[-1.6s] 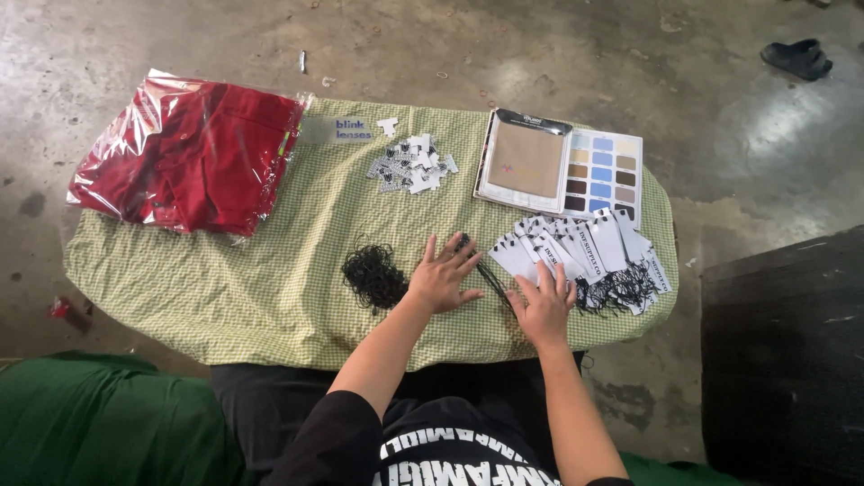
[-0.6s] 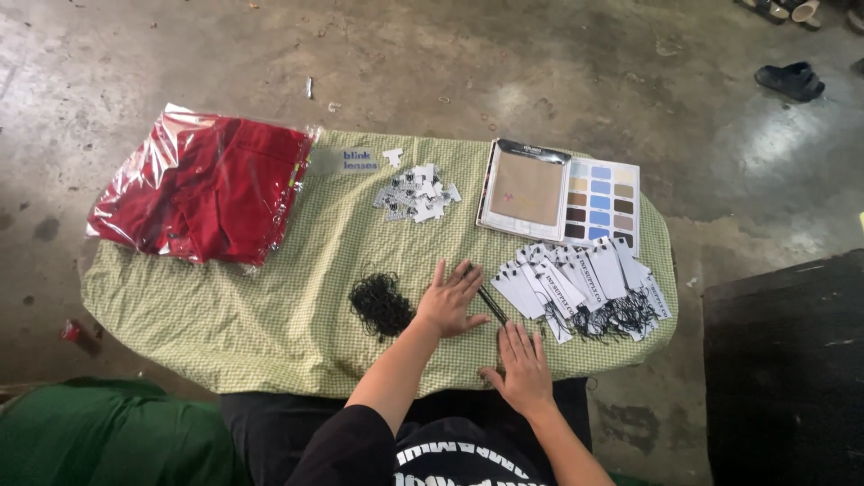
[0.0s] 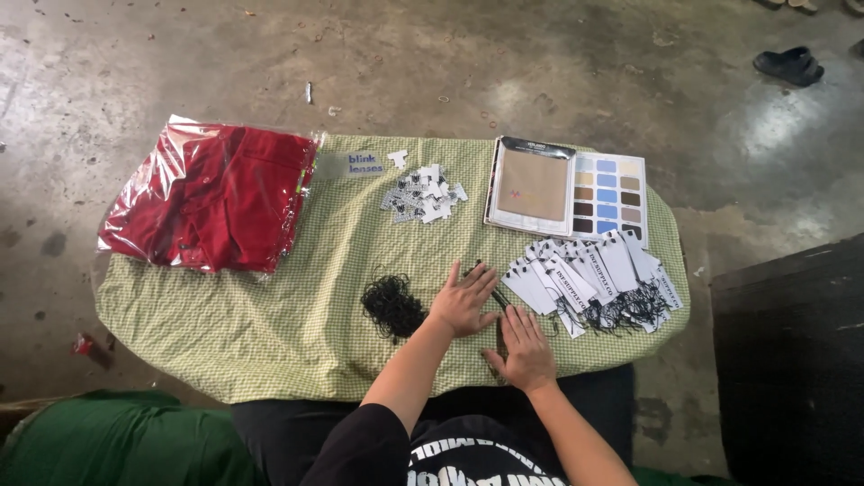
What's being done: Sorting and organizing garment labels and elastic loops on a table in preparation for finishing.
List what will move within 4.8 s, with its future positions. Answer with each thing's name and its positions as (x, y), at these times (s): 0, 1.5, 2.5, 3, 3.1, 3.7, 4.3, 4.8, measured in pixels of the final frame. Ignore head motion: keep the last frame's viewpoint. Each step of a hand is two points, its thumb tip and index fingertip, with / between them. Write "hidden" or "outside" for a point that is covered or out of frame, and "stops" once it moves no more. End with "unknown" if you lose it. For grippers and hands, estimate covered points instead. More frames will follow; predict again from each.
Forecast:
single black elastic loop: hidden hidden hidden hidden hidden (428, 293) (474, 282) (484, 278)
left hand: (501, 317)/(496, 280) (502, 314)/(496, 273) (483, 320)/(477, 277) (421, 335)/(409, 299) (421, 338)/(410, 301) (442, 309)/(426, 280) (389, 310)/(389, 288) (445, 295)/(444, 293)
right hand: (481, 351)/(501, 315) (483, 348)/(500, 315) (485, 350)/(500, 312) (418, 294)/(407, 276) (419, 291)/(408, 281) (436, 293)/(434, 295) (480, 280)/(477, 273) (529, 260)/(530, 252)

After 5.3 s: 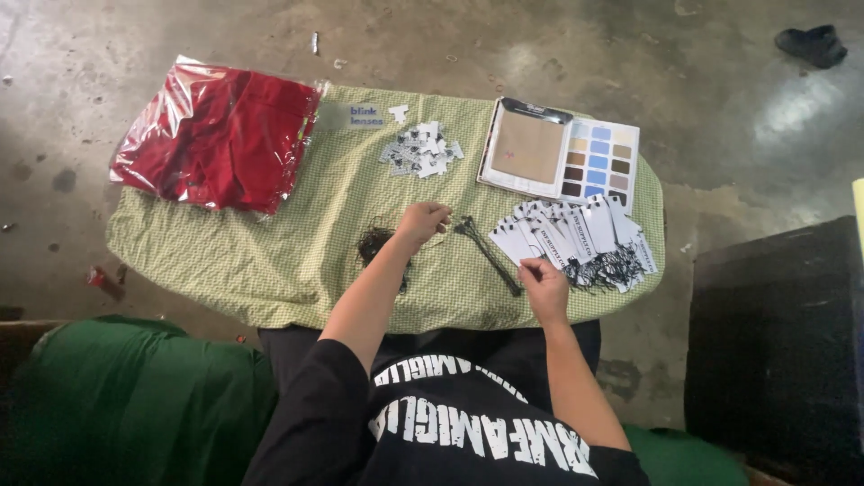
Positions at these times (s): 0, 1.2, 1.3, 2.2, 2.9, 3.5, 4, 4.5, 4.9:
left hand: (446, 212)/(448, 213) (464, 235)/(463, 214) (474, 252)/(473, 221) (477, 248)/(468, 217) (476, 252)/(471, 219) (476, 257)/(472, 227) (477, 257)/(474, 225) stops
right hand: (520, 269)/(520, 263) (499, 284)/(509, 266) (482, 292)/(496, 262) (475, 302)/(493, 267) (476, 301)/(493, 268) (459, 292)/(479, 257) stops

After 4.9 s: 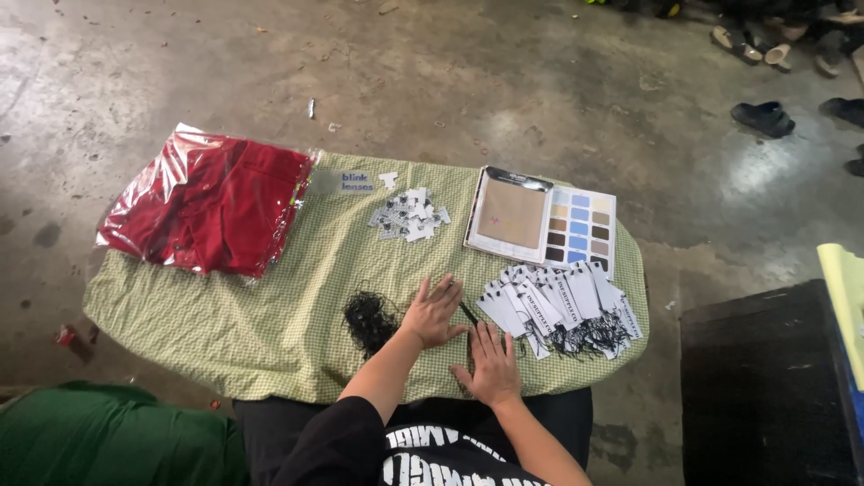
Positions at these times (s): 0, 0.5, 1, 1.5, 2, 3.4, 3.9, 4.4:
tangled pile of black elastic loops: (370, 321) (376, 329) (390, 332) (383, 326) (390, 323) (379, 321) (369, 322) (366, 318)
left hand: (469, 329)/(464, 288) (405, 320)/(389, 283) (389, 320)/(389, 299) (392, 349)/(389, 315) (384, 307)/(381, 295) (395, 325)/(378, 295) (372, 346)/(346, 304) (367, 327)/(363, 308)
right hand: (451, 367)/(471, 328) (453, 365)/(472, 325) (403, 337)/(396, 306) (388, 335)/(396, 309) (382, 345)/(394, 302) (379, 333)/(378, 296) (379, 325)/(380, 317) (363, 322)/(363, 299)

